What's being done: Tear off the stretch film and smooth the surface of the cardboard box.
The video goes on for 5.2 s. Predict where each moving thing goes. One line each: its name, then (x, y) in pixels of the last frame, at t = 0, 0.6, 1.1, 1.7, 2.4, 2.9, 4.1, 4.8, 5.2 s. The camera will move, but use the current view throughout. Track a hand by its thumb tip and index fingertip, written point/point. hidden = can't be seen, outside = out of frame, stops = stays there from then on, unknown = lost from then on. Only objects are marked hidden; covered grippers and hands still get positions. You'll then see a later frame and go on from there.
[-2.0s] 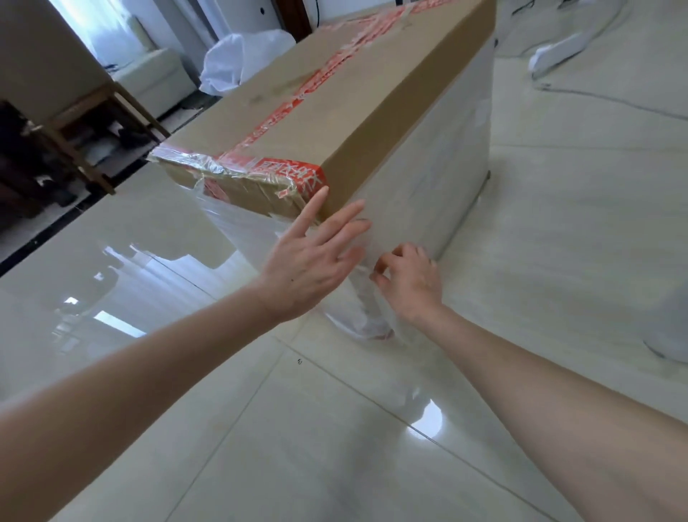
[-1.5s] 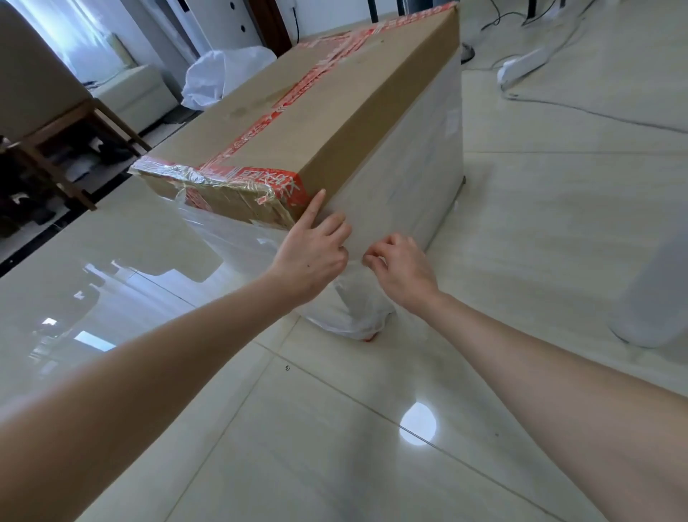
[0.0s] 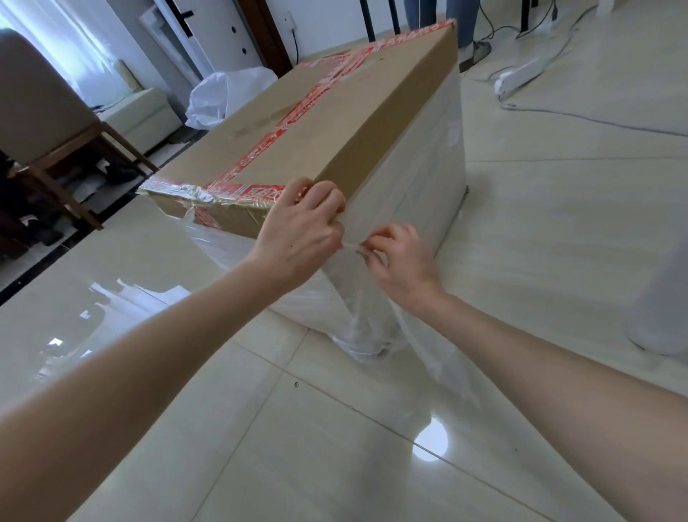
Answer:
clear stretch film sheet: (374, 301) (400, 266) (403, 243) (408, 222) (403, 233) (407, 238) (381, 241) (383, 248) (376, 251)
left hand: (334, 231)/(320, 237) (406, 231)/(409, 182) (438, 169)/(422, 172) (433, 144)/(431, 149) (427, 134)/(433, 143) (420, 145)/(417, 151) (416, 131)/(408, 127) (404, 215)/(420, 191) (411, 212)/(427, 180)
right hand: (363, 247)/(362, 244) (424, 198)/(425, 207) (450, 186)/(447, 203) (456, 197)/(462, 212) (474, 226)/(476, 230) (465, 252)/(470, 246) (457, 238)/(455, 245) (492, 218)/(507, 211) (422, 214)/(451, 208)

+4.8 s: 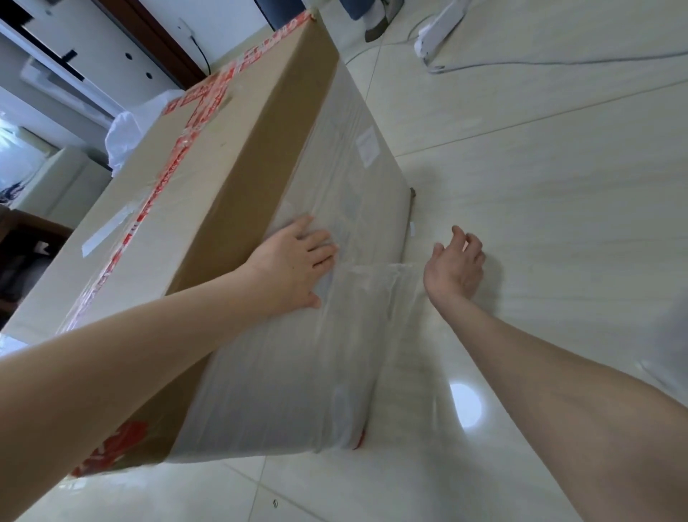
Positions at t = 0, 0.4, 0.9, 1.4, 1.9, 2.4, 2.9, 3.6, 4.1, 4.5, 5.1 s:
clear stretch film sheet: (317, 334) (306, 347) (294, 350) (290, 358) (294, 349) (295, 348) (296, 337) (288, 353) (290, 357) (294, 349) (289, 350)
left hand: (324, 298)/(339, 251) (333, 288)/(344, 234) (331, 289)/(344, 233) (328, 300)/(343, 234) (332, 282)/(346, 232) (331, 280)/(344, 230) (341, 238)/(345, 193) (332, 285)/(343, 227) (333, 285)/(345, 227) (344, 267)/(348, 210) (333, 279)/(346, 229)
right hand: (443, 244)/(459, 227) (354, 273)/(390, 250) (348, 261)/(373, 251) (353, 260)/(375, 250) (361, 262)/(382, 255) (360, 262)/(382, 255) (390, 249)/(415, 244) (346, 260)/(372, 251) (360, 256)/(381, 247) (393, 250)/(418, 247) (341, 247)/(366, 233)

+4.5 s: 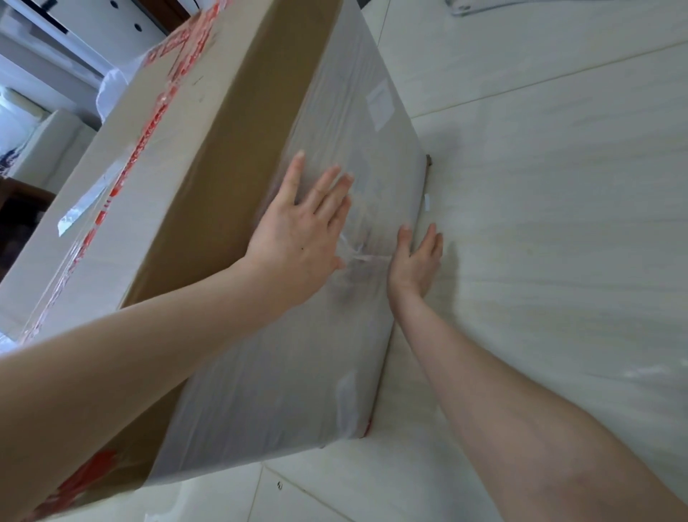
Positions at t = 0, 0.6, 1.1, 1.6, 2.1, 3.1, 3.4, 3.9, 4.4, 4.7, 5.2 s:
left hand: (352, 250)/(357, 182) (339, 264)/(354, 205) (345, 251)/(355, 188) (349, 250)/(364, 195) (344, 249)/(354, 191) (335, 247)/(348, 192) (350, 250)/(347, 180) (348, 266)/(361, 208) (350, 264)/(361, 201) (353, 254)/(355, 186) (344, 253)/(351, 189)
right hand: (406, 228)/(434, 225) (347, 224)/(376, 208) (366, 214)/(384, 204) (378, 253)/(403, 249) (416, 228)/(434, 229) (338, 222)/(368, 206) (361, 215)/(378, 203) (373, 238)/(397, 232) (381, 228)/(399, 224) (408, 230)/(432, 229) (379, 235)/(398, 232)

